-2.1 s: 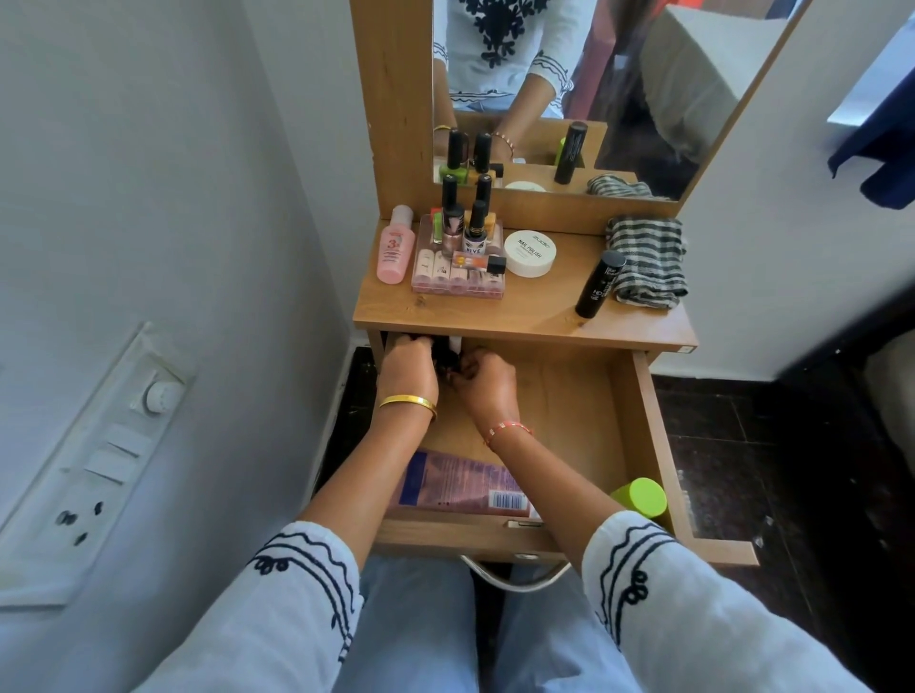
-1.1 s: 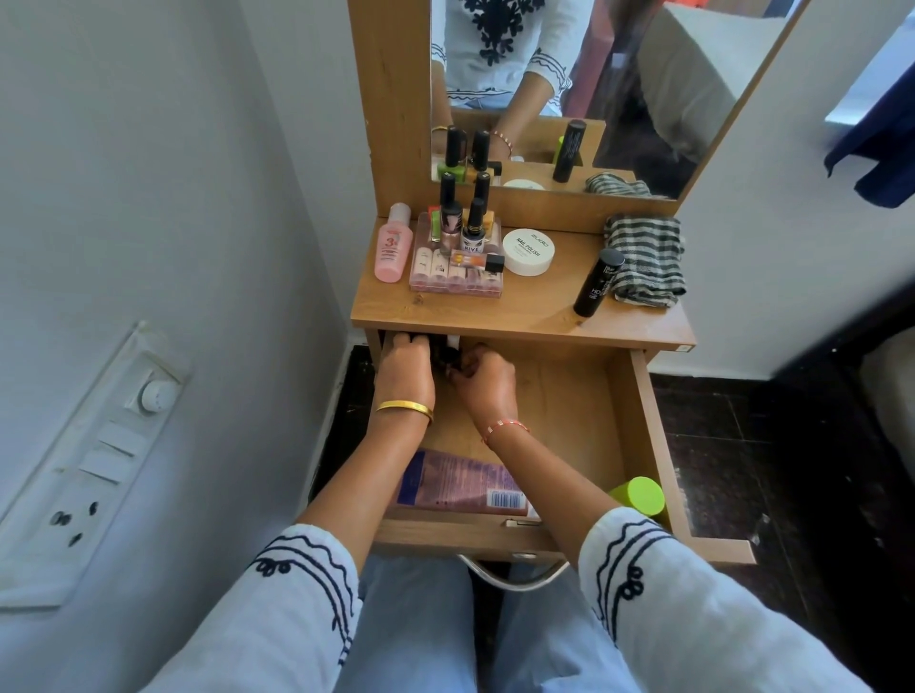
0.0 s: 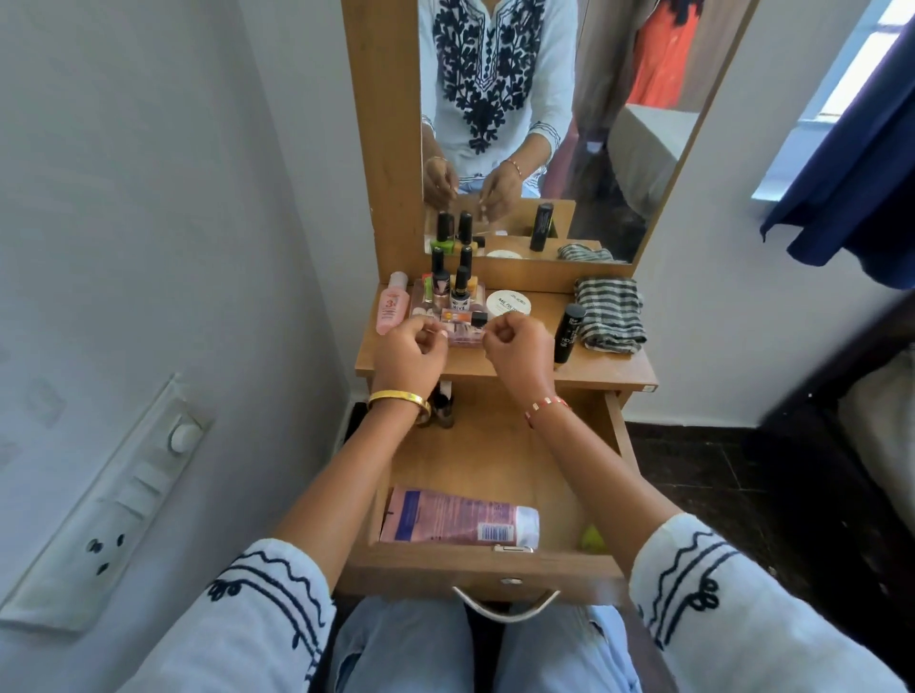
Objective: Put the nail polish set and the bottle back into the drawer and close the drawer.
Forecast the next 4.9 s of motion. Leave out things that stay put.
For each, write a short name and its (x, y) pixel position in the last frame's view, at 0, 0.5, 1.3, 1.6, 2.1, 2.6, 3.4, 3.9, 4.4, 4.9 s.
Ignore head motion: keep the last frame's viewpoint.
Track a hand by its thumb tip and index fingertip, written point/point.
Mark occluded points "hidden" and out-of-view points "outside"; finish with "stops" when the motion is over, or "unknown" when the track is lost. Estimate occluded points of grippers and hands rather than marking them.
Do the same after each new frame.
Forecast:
nail polish with white label and black cap: (460, 291) (460, 284) (484, 288) (481, 291) (459, 331) (456, 386) (458, 433) (462, 430) stops
mauve nail polish with black cap: (442, 291) (442, 291) (441, 287) (436, 285) (404, 331) (422, 375) hidden hidden hidden hidden
left hand: (441, 328)/(443, 327) (424, 296)/(425, 272) (449, 292)/(429, 275) (447, 292)/(428, 277) (420, 338)/(398, 312) (437, 387)/(422, 360) (412, 424)/(416, 409) (412, 424)/(417, 407) (408, 422)/(415, 406) (411, 415)/(417, 400)
right hand: (488, 329)/(486, 328) (461, 278)/(464, 256) (497, 277)/(506, 265) (498, 278)/(506, 265) (476, 304)/(484, 298) (464, 356)/(474, 351) (463, 422)/(460, 411) (468, 422)/(465, 407) stops

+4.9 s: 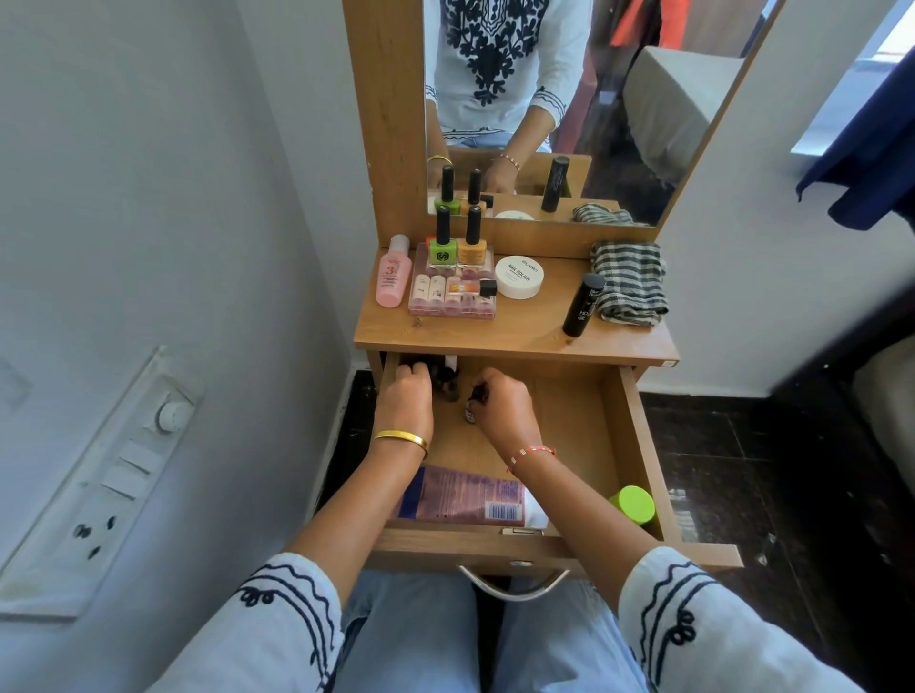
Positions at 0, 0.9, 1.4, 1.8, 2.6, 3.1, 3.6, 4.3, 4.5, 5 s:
green nail polish with black cap: (442, 243) (442, 243) (442, 243) (442, 243) (442, 243) (446, 242) (441, 229) (422, 382) (422, 402) (428, 415)
orange nail polish with black cap: (472, 243) (472, 243) (472, 243) (472, 243) (472, 243) (474, 230) (482, 226) (451, 384) (447, 402) (442, 406)
left hand: (415, 391)/(420, 375) (414, 391)/(427, 372) (416, 389)/(426, 368) (432, 325)/(441, 310) (431, 251)/(433, 233) (445, 235)/(435, 211) (440, 216)/(429, 194) (425, 378)/(420, 358) (428, 405)/(426, 387) (419, 401)/(422, 395)
right hand: (476, 401)/(474, 383) (448, 377)/(455, 372) (444, 385)/(452, 376) (480, 339)/(479, 336) (488, 230)/(488, 219) (473, 224)/(472, 209) (487, 214)/(493, 204) (452, 363)/(455, 350) (449, 380)/(451, 363) (443, 389)/(446, 380)

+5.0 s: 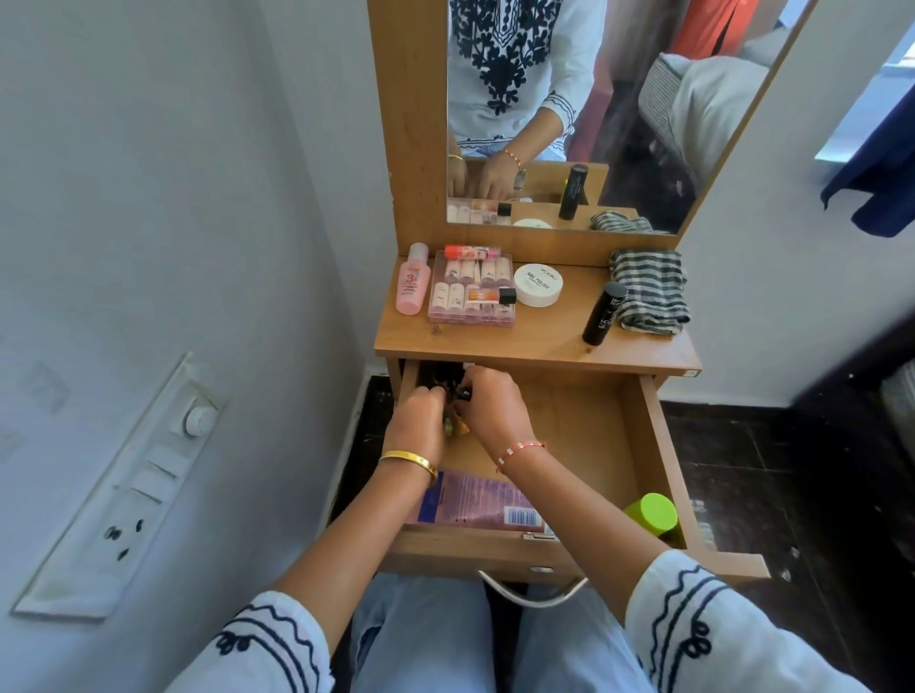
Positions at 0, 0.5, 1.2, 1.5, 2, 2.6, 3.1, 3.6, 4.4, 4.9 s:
nail polish with white label and black cap: hidden hidden hidden hidden (493, 416) (429, 441) (425, 446) stops
lip gloss with square black cap: (492, 296) (492, 296) (492, 296) (492, 296) (492, 296) (492, 296) (492, 296) (492, 296) (481, 276) (432, 267)
left hand: (438, 409)/(441, 402) (434, 403)/(439, 396) (433, 388)/(438, 388) (432, 392)/(439, 382) (434, 403)/(441, 389) (403, 397)/(413, 383) (412, 400)/(423, 386) (462, 358)/(472, 345) (461, 296)/(472, 259) (449, 278)/(438, 261)
right hand: (462, 397)/(464, 388) (469, 394)/(464, 380) (462, 386)/(458, 371) (477, 389)/(474, 377) (501, 410)/(494, 402) (434, 437)/(423, 416) (434, 437)/(428, 415) (494, 359)/(489, 350) (499, 274)/(492, 264) (473, 266)/(469, 241)

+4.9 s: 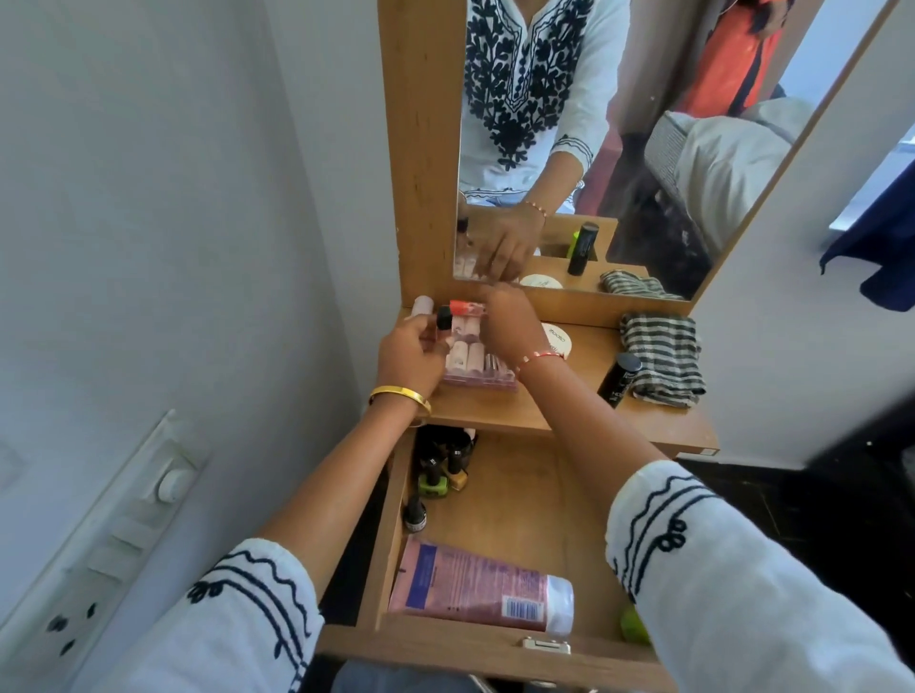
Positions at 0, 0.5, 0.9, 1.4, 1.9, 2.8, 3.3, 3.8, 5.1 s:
lip gloss with square black cap: (435, 324) (429, 322) (451, 375) (531, 470) (563, 458) (571, 454) (575, 454) (575, 456) (585, 453)
pink lip balm with orange-red cap: (473, 309) (470, 303) (493, 376) (557, 485) (605, 457) (610, 455) hidden hidden (592, 479)
left hand: (451, 338)/(440, 319) (437, 328)/(439, 317) (462, 378)/(463, 359) (543, 482)/(530, 459) (574, 468)/(562, 448) (581, 460)/(570, 444) (575, 458)/(566, 442) (573, 457)/(570, 448) (549, 479)/(556, 470)
right hand: (477, 323)/(474, 297) (475, 313)/(469, 307) (497, 386)/(490, 377) (554, 477)/(561, 459) (616, 460)/(608, 458) (610, 459)/(609, 458) (622, 462)/(618, 459) (612, 456)/(609, 461) (593, 482)/(584, 481)

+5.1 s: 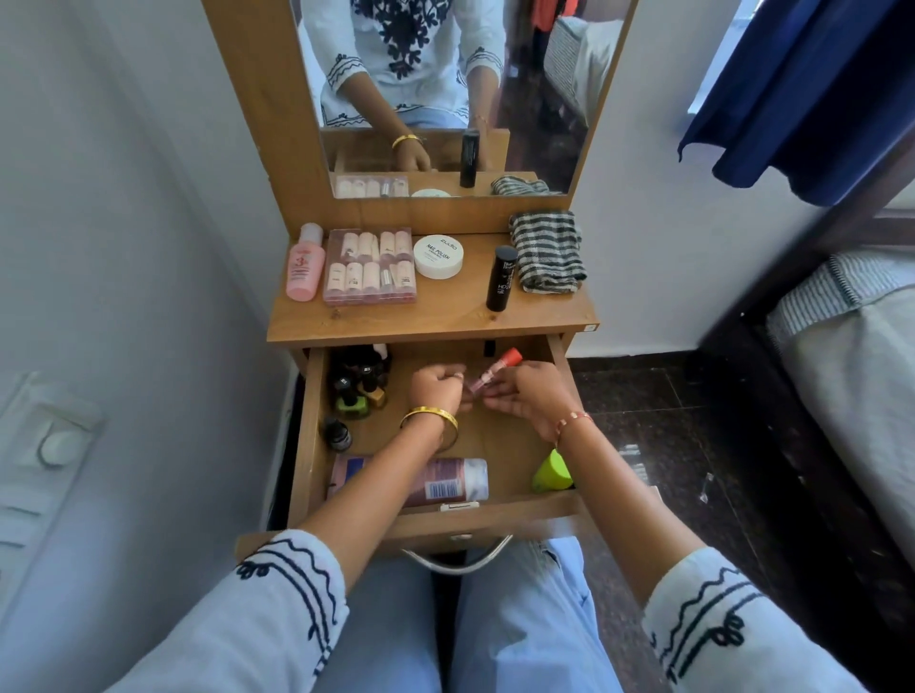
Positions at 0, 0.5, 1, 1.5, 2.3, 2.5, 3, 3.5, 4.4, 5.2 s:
pink lip balm with orange-red cap: (495, 370) (474, 377) (462, 386) (508, 360) (506, 350) (507, 353) (507, 353) (507, 353) (507, 353) hidden
black cylindrical makeup stick: (500, 279) (500, 279) (500, 279) (500, 279) (500, 279) (500, 279) (499, 278) (483, 301) (519, 375) (512, 364)
left hand: (458, 379)/(466, 371) (445, 391)/(448, 381) (458, 367)/(450, 356) (470, 372)/(471, 358) (482, 372)/(482, 353) (471, 371)/(478, 357) (468, 320)/(471, 320) (427, 328)/(436, 320) (464, 388)/(473, 375) (480, 367)/(488, 354)
right hand: (496, 372)/(489, 374) (477, 377)/(480, 360) (462, 402)/(464, 395) (521, 345)/(515, 356) (521, 345)/(519, 347) (520, 368)/(521, 368) (497, 287)/(524, 259) (477, 313)/(478, 289) (522, 373)/(526, 355) (510, 346)/(525, 349)

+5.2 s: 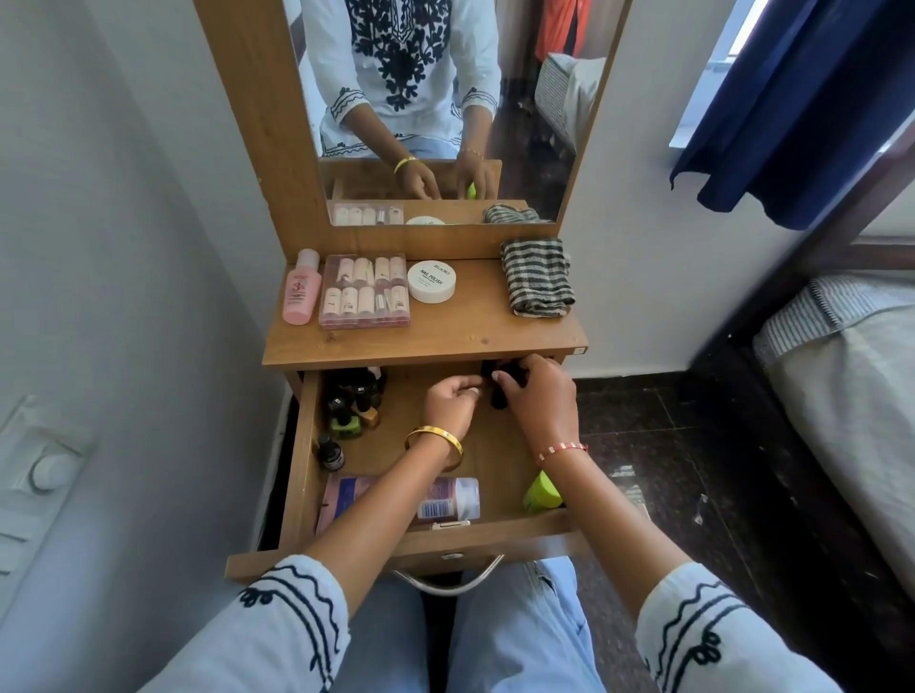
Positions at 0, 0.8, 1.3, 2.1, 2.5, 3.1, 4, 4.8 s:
round white jar: (432, 280) (426, 281) (438, 303) (479, 429) (509, 436) (513, 437) (503, 443) hidden
left hand: (473, 389)/(481, 376) (389, 322)/(404, 315) (389, 323)/(401, 321) (464, 420)/(466, 418) (499, 442)/(483, 439) (483, 435)/(498, 429) (313, 300)/(323, 290) (303, 304)/(284, 282)
right hand: (502, 368)/(517, 371) (423, 300)/(429, 257) (424, 318)/(453, 276) (496, 421)/(495, 416) (520, 408)/(515, 400) (519, 412)/(517, 401) (391, 297)/(409, 303) (367, 301)/(390, 294)

